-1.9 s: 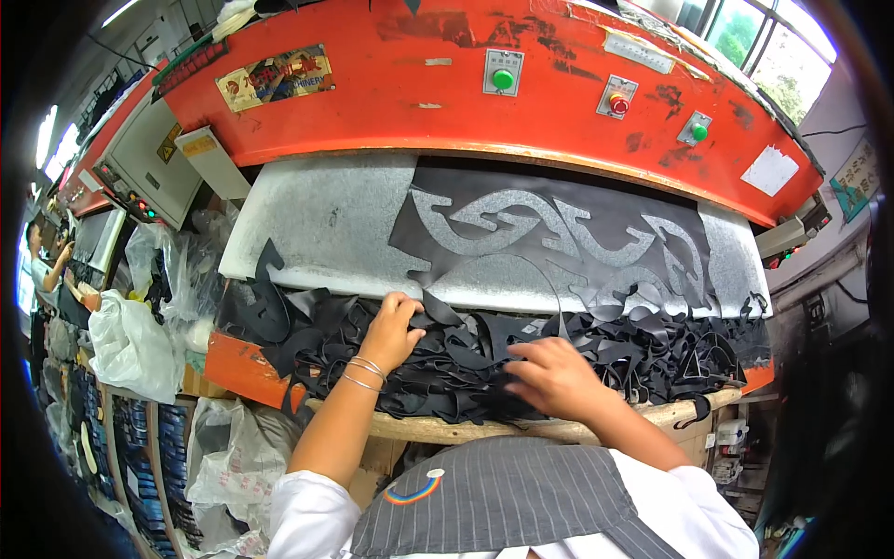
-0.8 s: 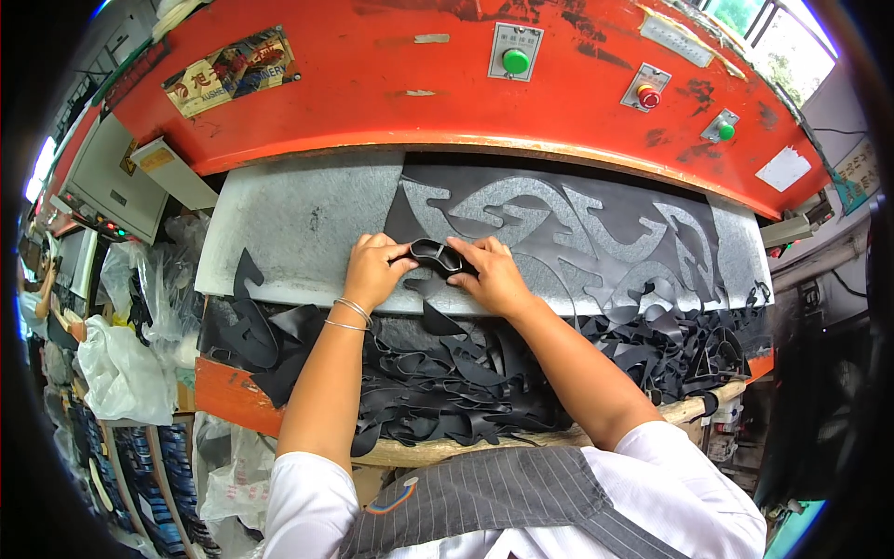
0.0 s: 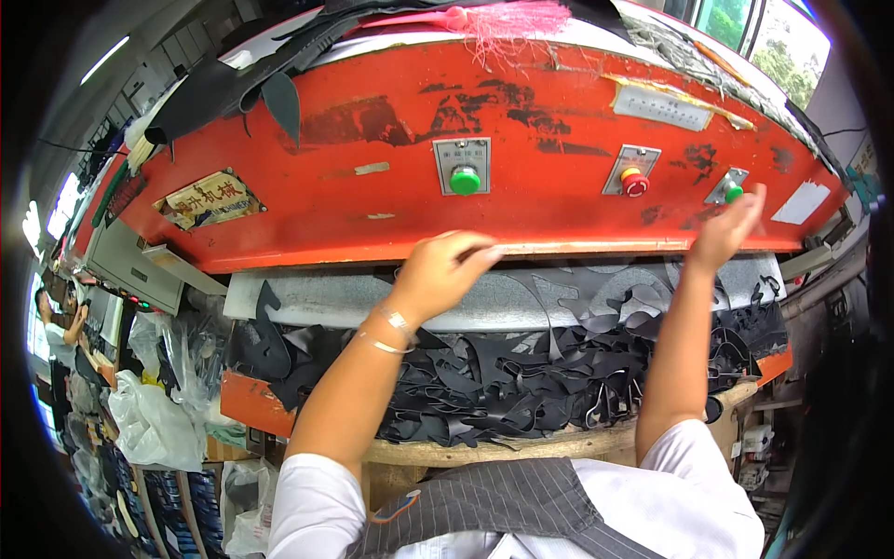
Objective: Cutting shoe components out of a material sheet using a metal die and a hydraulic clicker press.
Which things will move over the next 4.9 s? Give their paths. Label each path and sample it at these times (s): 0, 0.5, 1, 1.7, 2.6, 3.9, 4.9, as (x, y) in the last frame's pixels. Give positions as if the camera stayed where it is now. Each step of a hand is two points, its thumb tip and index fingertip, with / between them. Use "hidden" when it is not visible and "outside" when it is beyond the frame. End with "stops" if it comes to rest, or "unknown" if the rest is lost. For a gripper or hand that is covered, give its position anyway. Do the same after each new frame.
small curved metal cutting die: hidden hidden (436, 268) (428, 318) (400, 293) (408, 293) (427, 431)
left hand: (489, 258)/(484, 253) (443, 369)/(426, 379) (439, 421)/(430, 422) (383, 409)/(379, 398) (383, 321)/(383, 310) (418, 437)/(410, 442) (434, 444)/(422, 412)
right hand: (734, 197)/(748, 186) (762, 218)/(769, 207) (448, 272)/(457, 258) (442, 311)/(416, 305) (414, 332)/(420, 259) (423, 313)/(404, 293) (439, 448)/(434, 425)

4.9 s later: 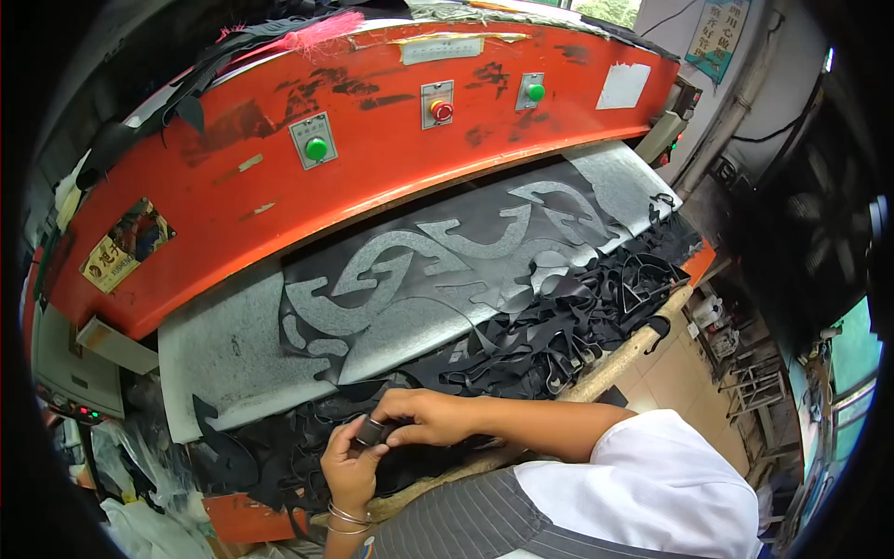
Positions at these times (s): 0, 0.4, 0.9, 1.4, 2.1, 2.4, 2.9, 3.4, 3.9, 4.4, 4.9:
small curved metal cutting die: (372, 432) (390, 357) (413, 284) (411, 285) (417, 277) (421, 280) (418, 276) (414, 276) (418, 273) (488, 237) (484, 270)
small stack of black cut pieces: hidden (334, 409) (376, 316) (394, 321) (394, 315) (397, 316) (389, 312) (385, 314) (388, 314) stops
left hand: (384, 442)/(360, 416) (348, 405)/(339, 407) (383, 316)/(380, 311) (402, 322)/(400, 313) (403, 318)/(401, 311) (404, 321)/(402, 312) (398, 315)/(396, 309) stops
right hand: (388, 442)/(373, 421) (404, 374)/(398, 352) (424, 295)/(417, 262) (427, 278)/(402, 260) (430, 306)/(427, 263) (436, 312)/(428, 275) (446, 283)/(441, 250) (422, 307)/(420, 256) (429, 297)/(419, 253) (486, 253)/(481, 227) (494, 284)/(482, 254)

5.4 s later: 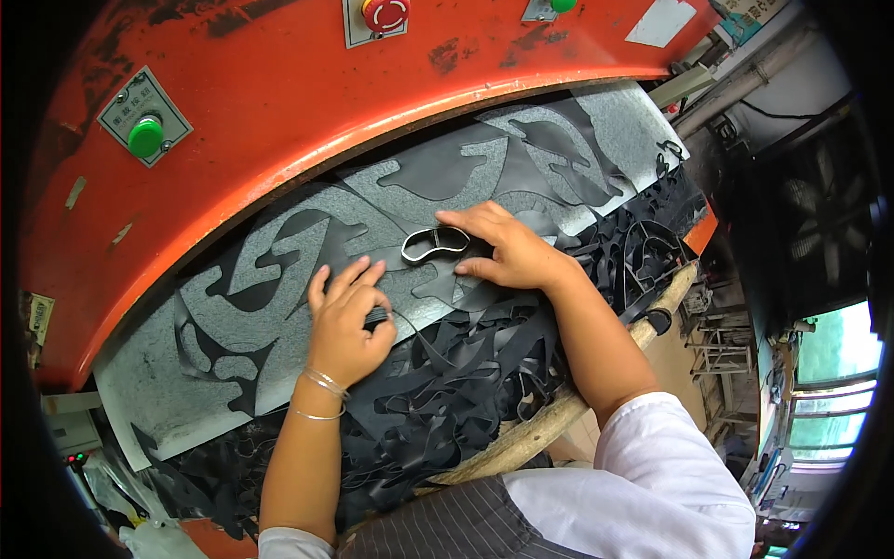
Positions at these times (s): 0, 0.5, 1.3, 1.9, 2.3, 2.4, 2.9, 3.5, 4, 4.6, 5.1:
small curved metal cutting die: (434, 245) (453, 246) (437, 242) (438, 245) (431, 241) (431, 241) (431, 241) (431, 241) (443, 293) (569, 207) (558, 229)
small stack of black cut pieces: (376, 317) (384, 317) (397, 316) (399, 314) (393, 308) (355, 308) (261, 440) (456, 459) (464, 437) (464, 432) (467, 423)
right hand: (462, 264)/(437, 211) (480, 248)/(440, 223) (461, 257)/(449, 215) (461, 261)/(448, 220) (464, 257)/(459, 203) (499, 232)/(509, 178) (653, 133)/(680, 96) (522, 448)/(510, 438) (469, 319)/(464, 295) (559, 230)/(571, 203) (546, 250)/(566, 217)

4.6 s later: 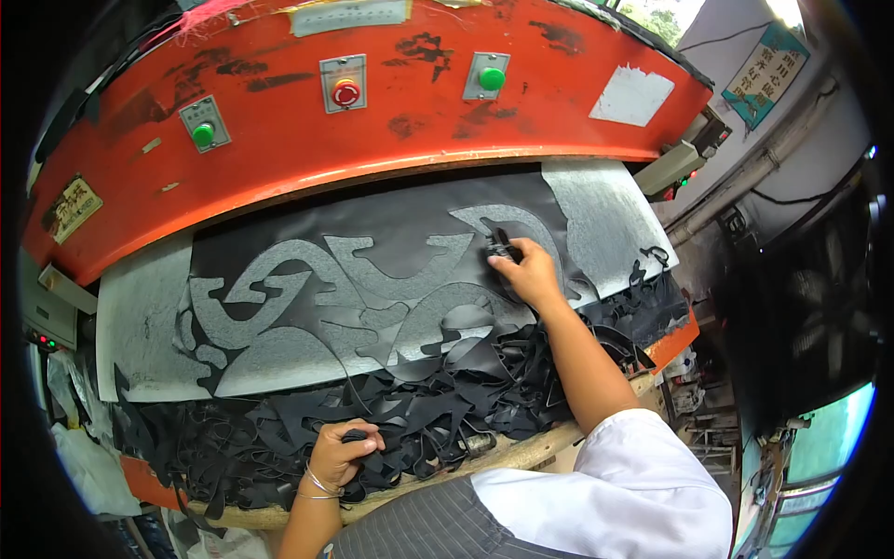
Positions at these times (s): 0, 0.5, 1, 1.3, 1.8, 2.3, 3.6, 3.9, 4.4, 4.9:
small curved metal cutting die: (501, 250) (485, 260) (479, 248) (468, 226) hidden hidden hidden hidden (523, 159) (504, 214)
small stack of black cut pieces: (355, 437) (367, 438) (273, 361) (182, 208) (223, 413) hidden (310, 291) (312, 316) (316, 355) (309, 363)
left hand: (373, 443)/(375, 430) (375, 436)/(382, 421) (283, 357)/(295, 359) (194, 190)/(190, 198) (227, 391)/(234, 398) unknown
right hand: (488, 264)/(504, 247) (481, 288)/(493, 252) (478, 275)/(497, 234) (478, 158)/(494, 147) (450, 346)/(448, 332) (228, 314)/(211, 295) (346, 227)/(327, 229) (462, 200)/(440, 202) (520, 171)/(521, 161) (513, 208)/(494, 207)

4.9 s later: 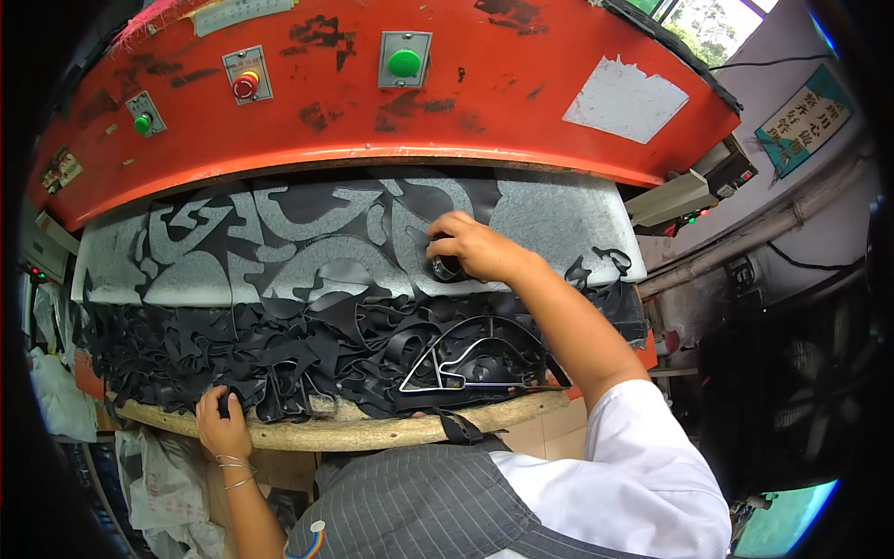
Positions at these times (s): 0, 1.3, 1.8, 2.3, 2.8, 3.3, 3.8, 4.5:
small curved metal cutting die: (446, 263) (438, 260) (438, 260) (438, 260) (438, 283) (452, 239) (438, 241) hidden
small stack of black cut pieces: (223, 404) hidden hidden hidden hidden (292, 440) (279, 444) hidden
left hand: (230, 397)/(222, 391) (153, 274)/(164, 279) (179, 296)/(180, 317) (357, 462)/(351, 430) (312, 452)/(306, 439) (304, 436)/(300, 429) (297, 435)/(291, 430) (132, 167)/(131, 187)
right hand: (460, 258)/(432, 255) (449, 258)/(462, 213) (379, 310)/(396, 290) (385, 458)/(371, 425) (437, 284)/(413, 280) (449, 257)/(458, 239) (441, 268)/(449, 232) (389, 153)/(420, 136)

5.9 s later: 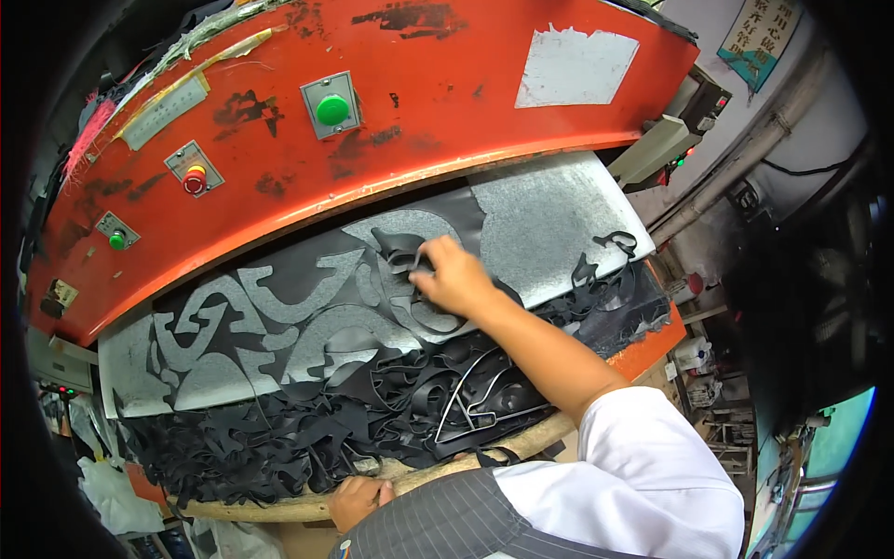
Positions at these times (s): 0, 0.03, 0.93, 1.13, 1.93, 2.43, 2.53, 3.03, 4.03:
small curved metal cutting die: (405, 260) (418, 252) (461, 211) (465, 213) (477, 217) (470, 183) (488, 195) (307, 439) outside
left hand: (389, 486)/(383, 487) (389, 486)/(383, 487) (235, 400)/(246, 413) (107, 301)/(121, 307) (339, 488)/(332, 499) (344, 486)/(338, 498) (336, 483)/(330, 491) (315, 458)/(288, 430) (152, 440)/(140, 437)
right hand: (421, 269)/(431, 244) (428, 258)/(441, 235) (445, 217)/(477, 178) (339, 159)/(366, 129) (463, 229)/(478, 214) (464, 191)/(471, 178) (475, 200)/(474, 186) (318, 455)/(303, 441) outside

